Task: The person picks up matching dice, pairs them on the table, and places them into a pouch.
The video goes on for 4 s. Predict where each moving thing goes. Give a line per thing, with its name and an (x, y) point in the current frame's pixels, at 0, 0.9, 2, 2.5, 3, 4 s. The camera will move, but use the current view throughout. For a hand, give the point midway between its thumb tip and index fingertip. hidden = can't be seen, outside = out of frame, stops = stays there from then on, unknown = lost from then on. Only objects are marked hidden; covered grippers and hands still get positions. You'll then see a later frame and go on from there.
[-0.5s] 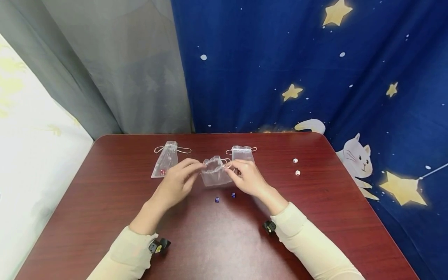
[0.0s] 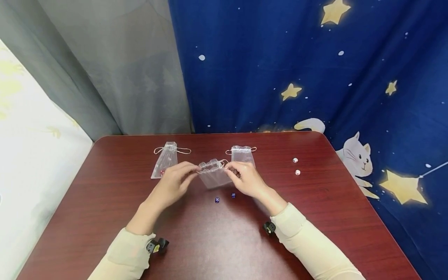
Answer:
sheer white drawstring pouch: (214, 174) (205, 176) (206, 173) (206, 174) (204, 174) (208, 179)
blue die: (217, 200) (217, 200) (217, 200) (216, 199) (217, 181) (207, 162)
left hand: (195, 173) (186, 168) (184, 168) (186, 169) (185, 169) (191, 172)
right hand: (220, 171) (217, 182) (213, 202) (212, 201) (212, 183) (203, 164)

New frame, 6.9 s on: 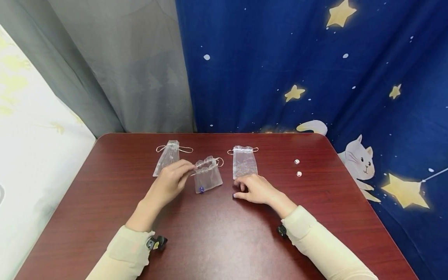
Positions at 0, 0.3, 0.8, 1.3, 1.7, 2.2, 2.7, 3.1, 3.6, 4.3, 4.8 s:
sheer white drawstring pouch: (207, 175) (208, 175) (208, 176) (207, 176) (207, 176) (209, 176) (215, 180) (212, 181) (211, 180) (212, 176) (212, 173)
blue die: (234, 196) (235, 196) (234, 193) (232, 175) (230, 165) (228, 157) (218, 161) (216, 164) (209, 192) (212, 186) (212, 182)
left hand: (189, 170) (189, 171) (189, 171) (189, 171) (189, 170) (193, 171) (199, 172) (201, 173) (198, 173) (195, 170) (188, 165)
right hand: (231, 192) (230, 195) (229, 196) (227, 179) (225, 167) (222, 159) (212, 164) (211, 166) (220, 160) (221, 164) (227, 161)

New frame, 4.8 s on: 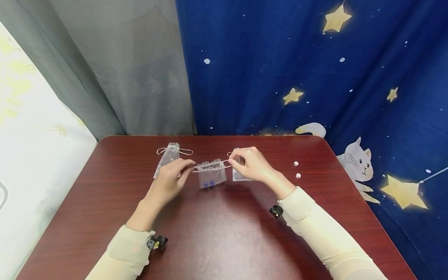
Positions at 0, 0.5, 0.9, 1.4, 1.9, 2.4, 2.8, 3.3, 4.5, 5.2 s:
sheer white drawstring pouch: (211, 174) (208, 174) (207, 174) (208, 172) (207, 168) (209, 164) stops
blue die: (206, 184) (201, 183) (199, 182) (202, 184) (200, 179) (201, 175) (201, 175) hidden hidden hidden
left hand: (189, 166) (177, 166) (173, 168) (175, 163) (177, 154) (181, 158) (190, 164) (205, 170) (233, 180) (235, 185)
right hand: (226, 163) (232, 163) (234, 164) (234, 162) (231, 157) (230, 155) (236, 161) (245, 163) (266, 163) (282, 162)

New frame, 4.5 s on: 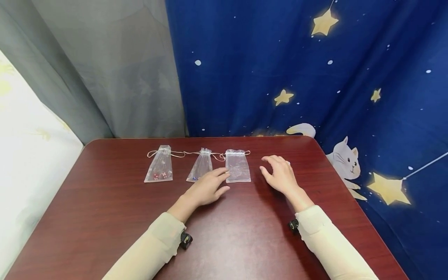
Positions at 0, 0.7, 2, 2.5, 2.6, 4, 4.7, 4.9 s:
white die: (288, 163) hidden (288, 164) (285, 166) (284, 165) (259, 177) (247, 191) (244, 195)
left hand: (226, 181) (228, 186) (227, 191) (227, 191) unknown
right hand: (258, 164) (274, 162) (283, 164) (281, 165) (280, 165) (253, 178) (240, 193) (237, 198)

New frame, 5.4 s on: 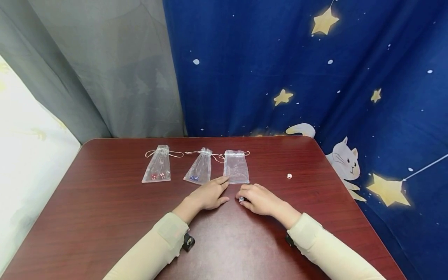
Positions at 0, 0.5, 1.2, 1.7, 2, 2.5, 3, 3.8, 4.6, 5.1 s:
white die: (289, 176) (289, 176) hidden hidden hidden (289, 175) (289, 176) (280, 175) (264, 183) (254, 194)
right hand: (235, 202) (238, 192) (261, 171) (276, 170) (282, 171) (285, 175) (284, 176) (275, 175) (257, 184) (247, 196)

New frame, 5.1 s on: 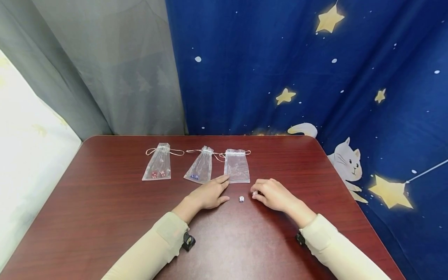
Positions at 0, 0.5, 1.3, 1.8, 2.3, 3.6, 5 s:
left hand: (225, 190) (226, 190) (227, 175) (224, 163) (224, 163) (227, 170) (221, 166)
right hand: (248, 195) (246, 200) (248, 185) (247, 170) (245, 162) (252, 161) (249, 152)

